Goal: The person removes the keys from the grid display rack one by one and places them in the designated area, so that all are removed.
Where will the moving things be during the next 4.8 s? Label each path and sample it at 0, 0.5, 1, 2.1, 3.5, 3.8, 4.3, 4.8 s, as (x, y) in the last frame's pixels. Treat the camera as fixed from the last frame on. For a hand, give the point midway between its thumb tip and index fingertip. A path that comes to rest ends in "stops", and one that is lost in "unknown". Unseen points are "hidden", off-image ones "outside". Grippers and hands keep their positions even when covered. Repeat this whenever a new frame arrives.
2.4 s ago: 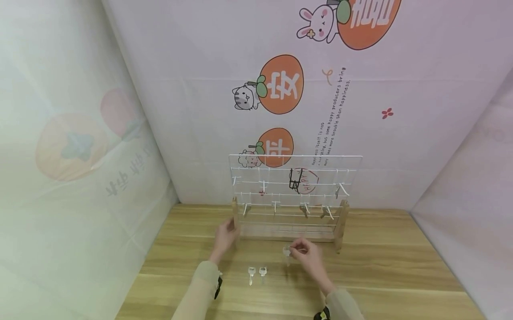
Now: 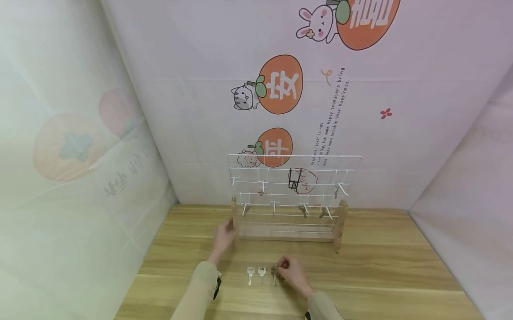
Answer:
right hand: (283, 270) (284, 269) (285, 269) (287, 267) (328, 215) (342, 202) (346, 191) (345, 189)

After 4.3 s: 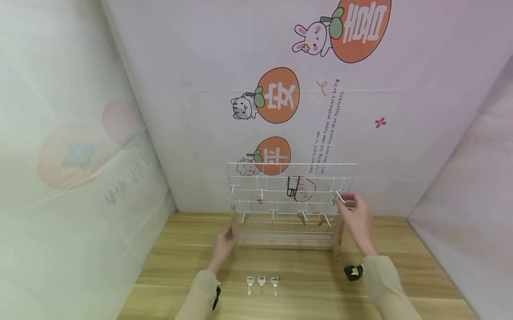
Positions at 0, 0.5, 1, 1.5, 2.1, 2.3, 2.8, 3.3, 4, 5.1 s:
silver key: (334, 200) (334, 200) (334, 200) (334, 200) (334, 201) (334, 202) (333, 204) (336, 207) (337, 214) (315, 243)
right hand: (344, 198) (343, 196) (344, 195) (344, 195) (345, 198) (345, 199) (344, 198) (346, 202) (348, 208) (324, 239)

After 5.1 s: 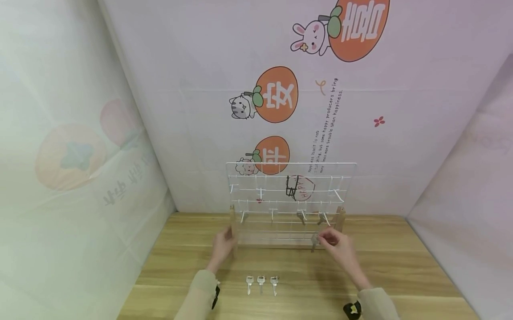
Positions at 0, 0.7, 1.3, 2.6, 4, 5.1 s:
silver key: (314, 243) (307, 258) (299, 270) (287, 282) stops
right hand: (323, 238) (315, 252) (307, 264) (294, 276) (293, 278) (275, 253)

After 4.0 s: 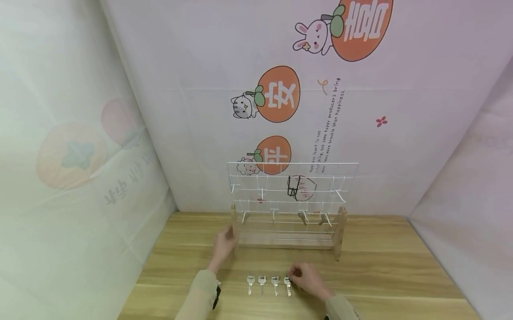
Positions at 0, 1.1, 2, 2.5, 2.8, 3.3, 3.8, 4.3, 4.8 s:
silver key: (247, 217) (247, 217) (247, 217) (247, 217) hidden hidden hidden (243, 225) (242, 229)
right hand: (294, 278) (276, 253) (258, 229) (252, 221) (251, 218) (250, 218) (250, 220) stops

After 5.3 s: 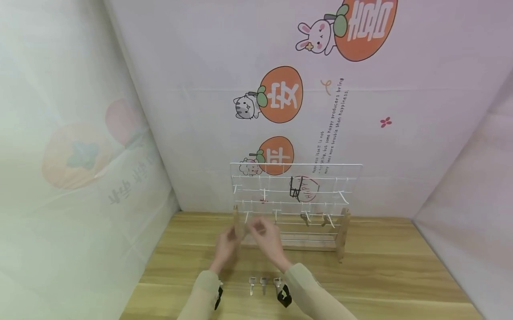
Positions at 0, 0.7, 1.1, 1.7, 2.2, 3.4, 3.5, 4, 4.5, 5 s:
silver key: (246, 231) (257, 245) (269, 254) (287, 266) (297, 274) (301, 285) stops
right hand: (254, 227) (266, 241) (276, 250) (295, 262) (305, 268) (306, 278) stops

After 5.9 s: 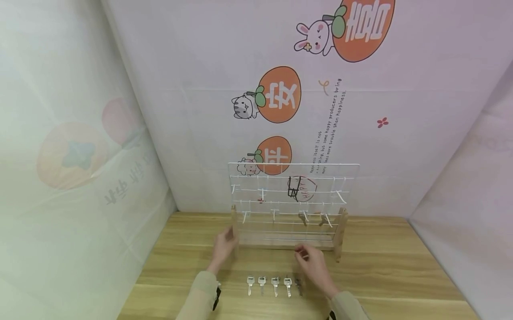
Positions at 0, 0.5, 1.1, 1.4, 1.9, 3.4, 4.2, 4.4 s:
silver key: (274, 218) (274, 218) (274, 218) (274, 218) (274, 218) (272, 224) (276, 233) (279, 237)
right hand: (299, 253) (291, 235) (285, 221) (284, 218) (280, 217) (279, 223) (283, 229) (287, 234)

